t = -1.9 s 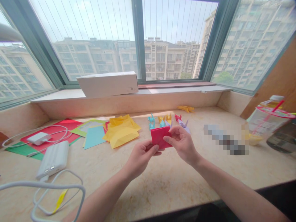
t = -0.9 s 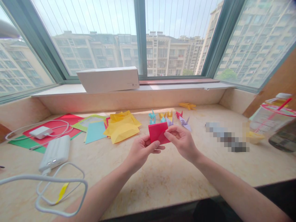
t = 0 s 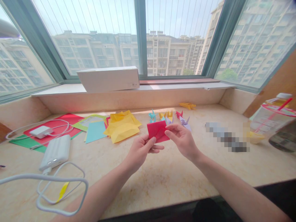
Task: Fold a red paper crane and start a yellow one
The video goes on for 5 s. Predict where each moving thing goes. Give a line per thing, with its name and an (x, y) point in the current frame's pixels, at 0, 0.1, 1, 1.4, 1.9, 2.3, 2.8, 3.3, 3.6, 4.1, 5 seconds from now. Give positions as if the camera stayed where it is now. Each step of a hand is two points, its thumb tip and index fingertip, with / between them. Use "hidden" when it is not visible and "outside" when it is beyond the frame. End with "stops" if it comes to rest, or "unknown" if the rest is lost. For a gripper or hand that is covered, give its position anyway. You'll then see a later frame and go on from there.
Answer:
partly folded red origami paper: (158, 131) (158, 130) (160, 134) (158, 138) (161, 145) (161, 144) (161, 144) (161, 144) (163, 139) (163, 143) (163, 147)
left hand: (159, 138)/(161, 135) (158, 137)/(161, 134) (161, 141)/(164, 138) (153, 133)/(151, 132) (155, 137)/(156, 136) (156, 137)/(155, 138) (156, 136)/(155, 135) (157, 138)/(159, 140) (159, 140)/(160, 142) (163, 144)/(165, 141) (165, 145)/(168, 145)
right hand: (166, 132)/(166, 129) (166, 132)/(166, 130) (165, 134)/(164, 126) (162, 141)/(163, 132) (163, 139)/(160, 137) (163, 140)/(157, 137) (166, 139)/(160, 140) (163, 142)/(159, 141) (164, 137)/(165, 126) (163, 139)/(164, 125) (163, 137)/(162, 127)

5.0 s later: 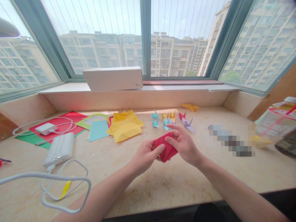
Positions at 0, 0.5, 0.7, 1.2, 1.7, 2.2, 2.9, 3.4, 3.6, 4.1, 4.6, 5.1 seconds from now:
partly folded red origami paper: (166, 147) (163, 143) (163, 139) (163, 139) (163, 139) (165, 140) (157, 135) (160, 133) (163, 131) stops
left hand: (168, 146)/(171, 147) (164, 140)/(167, 144) (165, 144)/(169, 140) (170, 150)/(170, 149) (169, 150)/(170, 151) (168, 147)/(167, 153) (155, 134)/(155, 131) (158, 136)/(152, 125) (160, 138)/(159, 132) (163, 141)/(161, 135) (164, 142)/(165, 136) (165, 142)/(167, 141)
right hand: (166, 138)/(165, 127) (165, 140)/(166, 139) (167, 137)/(168, 137) (167, 137)/(169, 137) (167, 138)/(167, 125) (167, 137)/(165, 134) (162, 149)/(157, 141) (165, 144)/(163, 143) (168, 139)/(166, 139) (169, 135)/(169, 134) (169, 137)/(168, 133) (171, 133)/(174, 120)

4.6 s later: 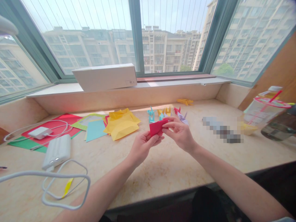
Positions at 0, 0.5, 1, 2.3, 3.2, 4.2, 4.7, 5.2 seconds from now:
partly folded red origami paper: (157, 128) (158, 126) (159, 126) (163, 136) (164, 138) (164, 132) (163, 136) (161, 130)
left hand: (160, 136)/(160, 130) (161, 136)/(162, 135) (159, 134)/(163, 135) (162, 139)/(163, 145) (159, 135)/(164, 134) (158, 138)/(161, 139) (158, 138)/(162, 144) (159, 137)/(162, 139)
right hand: (163, 130)/(163, 127) (165, 127)/(168, 115) (165, 126)/(163, 117) (160, 136)/(159, 132) (167, 133)/(163, 137) (162, 136)/(162, 124) (163, 132)/(162, 129) (163, 130)/(161, 127)

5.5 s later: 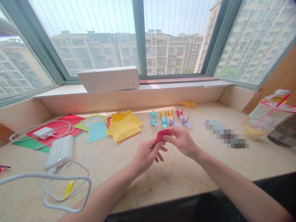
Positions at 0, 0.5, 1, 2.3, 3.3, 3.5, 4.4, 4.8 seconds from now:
partly folded red origami paper: (162, 135) (159, 133) (162, 135) (161, 129) (164, 132) (165, 134) (159, 136) (155, 137)
left hand: (163, 142)/(166, 144) (162, 138)/(164, 142) (160, 140)/(165, 138) (156, 139)/(161, 130) (156, 136)/(160, 128) (161, 140)/(162, 133) (161, 138)/(164, 139) (160, 137)/(162, 144)
right hand: (163, 137)/(161, 134) (164, 136)/(163, 129) (164, 135)/(166, 123) (166, 134)/(165, 126) (165, 134)/(165, 123) (165, 134)/(165, 124) (163, 136)/(160, 135) (163, 141)/(157, 136)

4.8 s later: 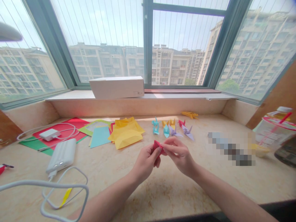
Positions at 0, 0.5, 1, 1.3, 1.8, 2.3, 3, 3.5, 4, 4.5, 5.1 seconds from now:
left hand: (163, 146)/(164, 154) (162, 145)/(165, 151) (161, 145)/(165, 145) (162, 145)/(162, 142) (162, 145)/(162, 143) (157, 142)/(155, 143) (156, 142)/(155, 132) (160, 145)/(160, 152) (161, 146)/(157, 153) (160, 146)/(156, 154) (162, 148)/(161, 139)
right hand: (166, 151)/(160, 145) (166, 153)/(157, 148) (167, 144)/(164, 146) (169, 144)/(167, 147) (168, 141)/(164, 147) (161, 149)/(159, 152) (162, 151)/(158, 151) (161, 151)/(158, 152) (160, 151)/(161, 155) (157, 152)/(158, 157) (161, 146)/(161, 136)

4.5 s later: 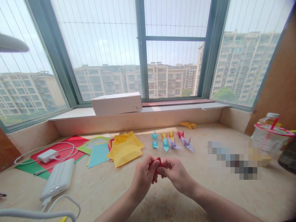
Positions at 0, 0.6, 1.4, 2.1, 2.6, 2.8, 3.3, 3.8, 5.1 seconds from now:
partly folded red origami paper: (158, 162) (158, 157) (157, 165) (159, 158) (158, 158) (156, 158) (156, 156) (157, 158) (161, 165)
left hand: (159, 160)/(156, 169) (161, 163)/(160, 154) (156, 156)/(158, 159) (154, 157)/(148, 151) (151, 155)/(154, 151) (150, 155)/(154, 151) (151, 154)/(155, 154) (161, 163)/(158, 150) (159, 171)/(164, 153)
right hand: (156, 168)/(158, 173) (160, 161)/(160, 150) (160, 170)/(157, 162) (168, 155)/(164, 148) (167, 164)/(159, 160) (164, 174)/(157, 162) (166, 167)/(159, 165) (161, 168)/(161, 169) (165, 167)/(163, 159)

